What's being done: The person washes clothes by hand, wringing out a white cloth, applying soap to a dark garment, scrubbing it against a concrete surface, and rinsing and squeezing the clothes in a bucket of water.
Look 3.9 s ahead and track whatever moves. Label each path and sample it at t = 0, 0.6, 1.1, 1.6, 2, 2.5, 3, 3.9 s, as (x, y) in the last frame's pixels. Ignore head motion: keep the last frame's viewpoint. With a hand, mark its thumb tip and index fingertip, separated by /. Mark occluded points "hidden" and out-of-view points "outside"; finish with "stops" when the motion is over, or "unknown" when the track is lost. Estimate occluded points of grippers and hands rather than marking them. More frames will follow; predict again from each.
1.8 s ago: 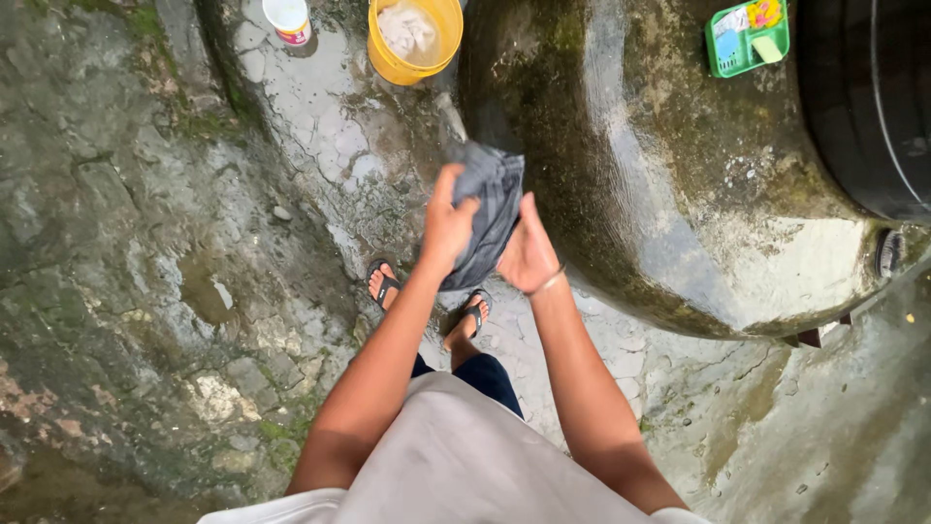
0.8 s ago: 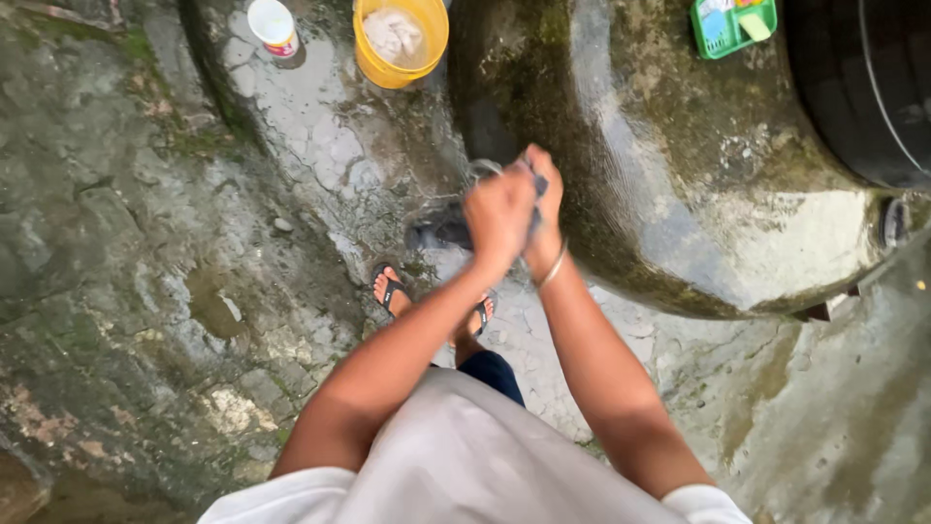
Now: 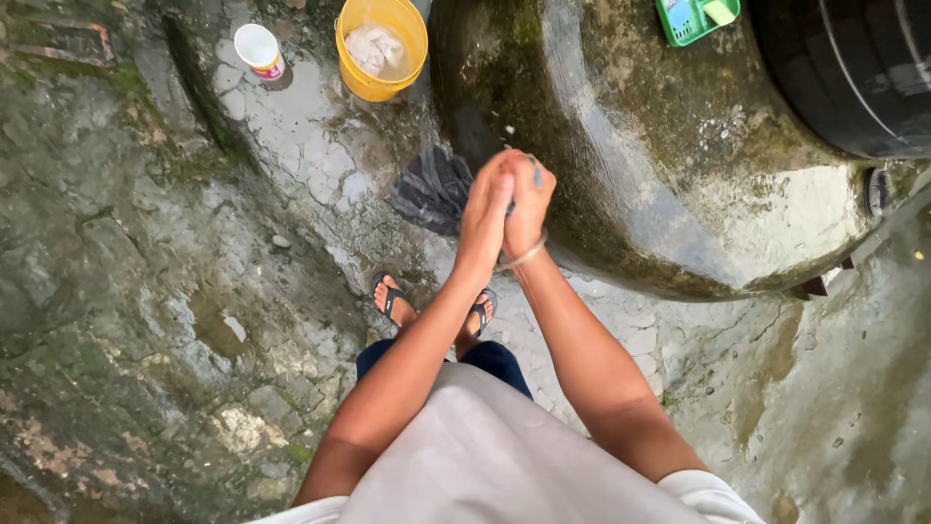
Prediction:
dark grey garment: (439, 192) (497, 204) (510, 183) (485, 205) (516, 176) (439, 163) (440, 93) (374, 123)
left hand: (500, 170)/(504, 147) (484, 168)/(488, 178) (503, 178)/(489, 177) (493, 178)/(498, 156) (519, 169)/(523, 126) (432, 144)/(390, 134) (413, 104)/(417, 122) (337, 82)/(313, 101)
right hand: (510, 153)/(500, 169) (538, 180)/(497, 171) (522, 169)/(511, 158) (502, 189)/(499, 169) (545, 190)/(520, 157) (491, 138)/(476, 146) (420, 96)/(413, 97) (468, 104)/(461, 112)

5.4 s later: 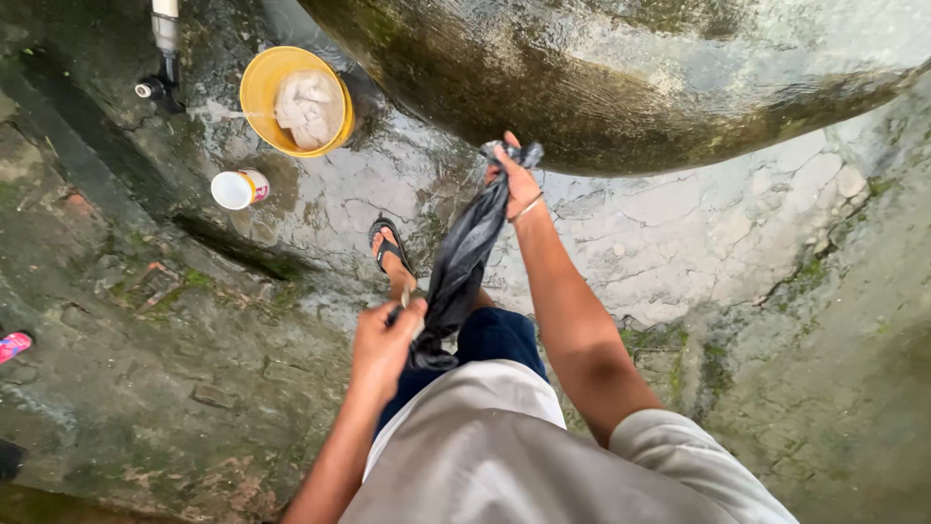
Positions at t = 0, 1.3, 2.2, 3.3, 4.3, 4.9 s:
dark grey garment: (463, 259) (463, 234) (464, 208) (370, 265) (245, 110) (214, 119)
black tap handle: (148, 90) (148, 90) (148, 90) (148, 90) (148, 90) (243, 61)
left hand: (417, 303)/(415, 320) (441, 278)/(451, 292) (456, 182)/(466, 185) (364, 234)/(350, 222) (318, 140)/(319, 140) (277, 95)/(281, 106)
right hand: (506, 149)/(505, 153) (467, 169)/(468, 156) (466, 195)/(476, 188) (493, 145)/(485, 175) (377, 144)/(370, 134) (330, 109)/(345, 98)

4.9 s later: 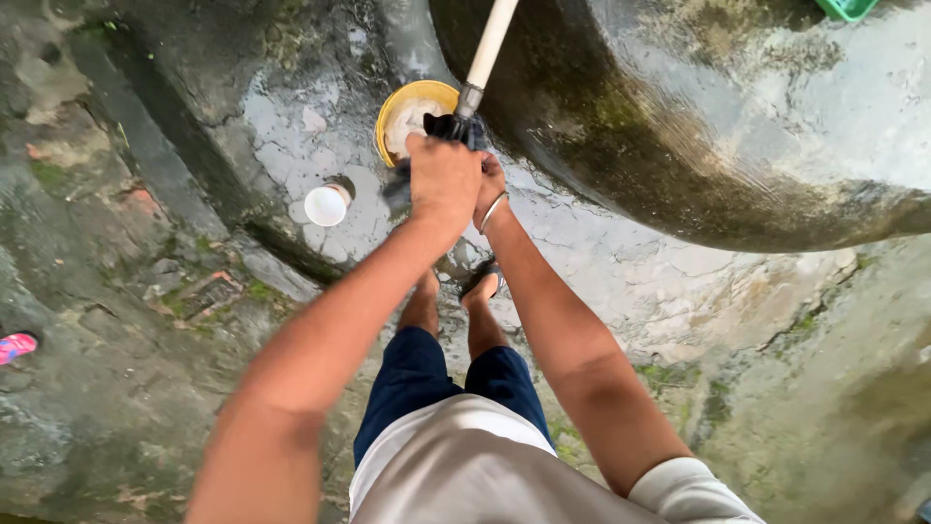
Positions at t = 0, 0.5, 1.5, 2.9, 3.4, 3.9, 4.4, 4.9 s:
dark grey garment: (404, 186) (446, 203) (445, 132) (469, 217) stops
white cloth: (409, 124) (409, 124) (409, 124) (477, 170) (480, 147) (496, 140) (493, 188) (494, 205)
yellow plastic bucket: (416, 121) (416, 121) (444, 125) (493, 213) (507, 213) (490, 237) (490, 237) (499, 228)
black tap handle: (441, 130) (411, 131) hidden hidden hidden hidden hidden hidden
left hand: (460, 165)/(456, 174) (438, 203)/(425, 178) (447, 126)/(452, 112) (475, 173)/(472, 161) (476, 161)/(481, 152) (517, 165)/(514, 152) (494, 167)/(499, 157) (497, 211)/(498, 204)
right hand: (463, 164)/(477, 154) (433, 252)/(443, 234) (428, 172)/(441, 167) (460, 222)/(479, 221) (473, 207)/(481, 209) (484, 139)/(493, 123) (509, 194)/(507, 176) (489, 247)/(491, 243)

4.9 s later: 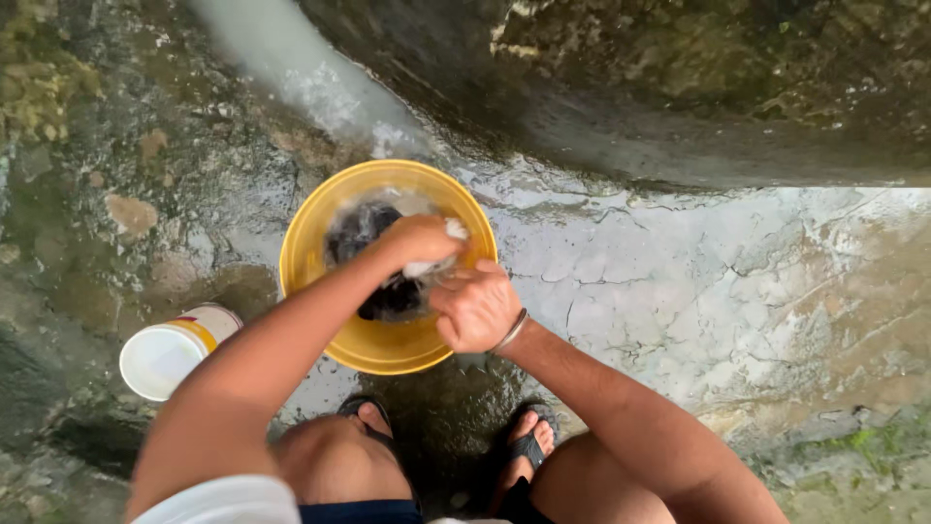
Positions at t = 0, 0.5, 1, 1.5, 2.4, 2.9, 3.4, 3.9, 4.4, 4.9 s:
white cloth: (436, 247) (401, 180) (336, 155) (351, 207) (363, 209) (330, 213) (324, 208) (317, 150) (392, 160) (376, 180)
yellow plastic bucket: (388, 266) (375, 243) (307, 309) (324, 245) (339, 252) (325, 284) (304, 273) outside stops
left hand: (450, 255)/(447, 245) (414, 211)/(403, 204) (303, 167)/(250, 168) (389, 235)/(384, 206) (402, 244)/(403, 221) (363, 272)/(377, 233) (316, 201)/(308, 181) (367, 114)/(317, 117) (324, 63)/(337, 97) (327, 108)/(346, 147)
right hand: (448, 317)/(449, 308) (426, 259)/(429, 257) (380, 141)/(374, 117) (397, 264)/(404, 259) (409, 296)/(422, 292) (405, 312)/(413, 307) (390, 249)/(397, 247) (333, 88)/(283, 90) (387, 152)/(385, 182) (423, 133)/(382, 158)

